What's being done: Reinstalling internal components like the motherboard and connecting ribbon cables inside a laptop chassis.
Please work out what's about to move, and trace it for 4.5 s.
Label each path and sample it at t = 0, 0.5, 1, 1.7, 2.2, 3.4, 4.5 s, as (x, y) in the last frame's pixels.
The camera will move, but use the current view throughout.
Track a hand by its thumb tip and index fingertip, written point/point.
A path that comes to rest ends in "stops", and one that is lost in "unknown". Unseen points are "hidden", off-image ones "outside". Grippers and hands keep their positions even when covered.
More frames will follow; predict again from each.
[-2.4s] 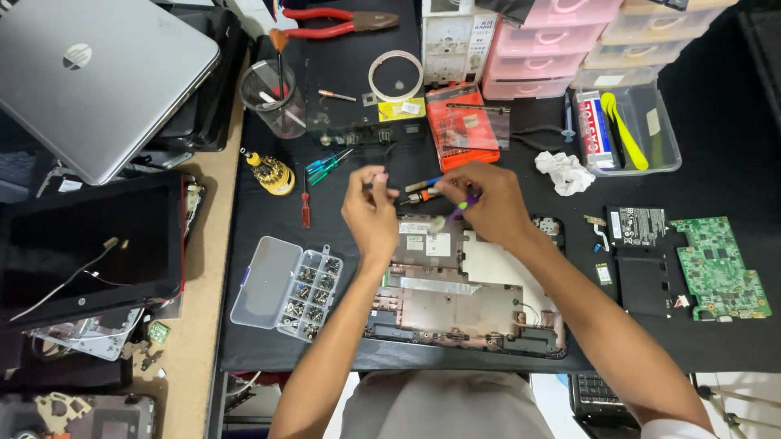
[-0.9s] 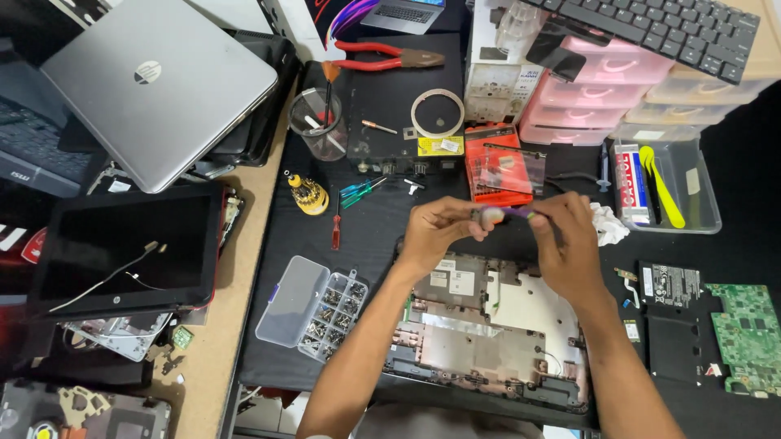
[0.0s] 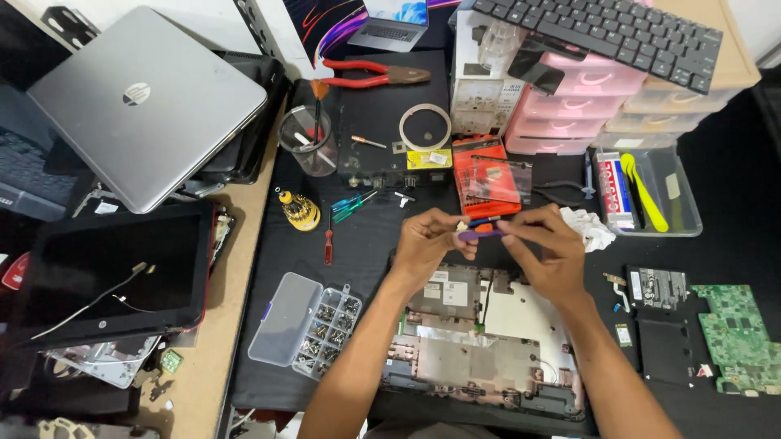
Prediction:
purple toothbrush: (491, 233) (486, 217) (490, 220) (503, 225) (505, 254) (494, 227) (492, 219)
left hand: (465, 237)/(465, 220) (464, 231)/(463, 216) (470, 232)/(465, 215) (460, 226)/(469, 207) (463, 254)/(478, 236) (458, 227)/(464, 216) (454, 220)/(456, 216)
right hand: (503, 235)/(500, 226) (504, 223)/(501, 212) (505, 225)/(502, 212) (525, 229)/(523, 216) (525, 258)/(520, 246) (512, 229)/(509, 217) (508, 222)/(505, 211)

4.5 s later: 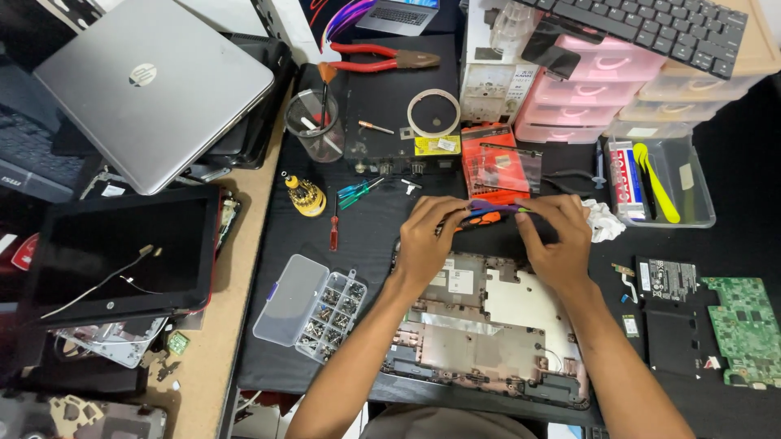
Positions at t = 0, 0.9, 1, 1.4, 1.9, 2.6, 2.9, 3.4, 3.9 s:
purple toothbrush: (503, 209) (496, 217) (506, 213) (496, 216) (506, 222) (508, 222) (515, 214) (491, 235) (552, 213)
small connector with black cable: hidden hidden hidden hidden hidden hidden (449, 201) (404, 183) (425, 192)
orange and black screwdriver: (484, 218) (484, 218) (484, 218) (484, 218) (484, 218) (484, 218) (484, 218) (484, 218) (562, 188)
left hand: (464, 209)/(467, 204) (460, 211)/(468, 211) (463, 210)/(470, 210) (469, 217)/(470, 209) (470, 217)/(475, 212) (464, 215)/(472, 213) (452, 204)/(451, 200) (415, 184)/(412, 176) (436, 195)/(431, 184)
right hand: (519, 212)/(517, 201) (511, 219)/(506, 209) (523, 216)/(519, 205) (513, 218)/(511, 207) (524, 222)/(521, 211) (523, 225)/(523, 214) (519, 218)/(523, 203) (506, 237)/(505, 227) (562, 203)/(570, 213)

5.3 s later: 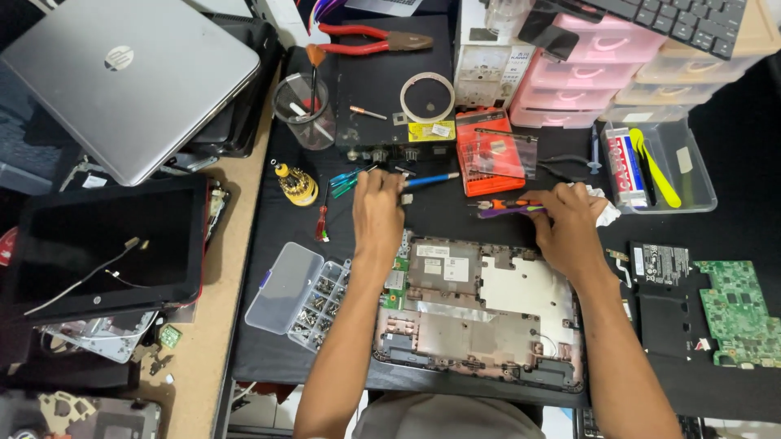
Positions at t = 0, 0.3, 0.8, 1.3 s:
purple toothbrush: (512, 211) (516, 207) (496, 275) (516, 257)
left hand: (393, 201)/(400, 184) (443, 192)/(418, 182) (493, 231)/(488, 233) (474, 224)/(496, 223)
right hand: (534, 211)/(525, 202) (525, 200)/(529, 181) (477, 250)/(484, 254) (494, 234)/(490, 233)

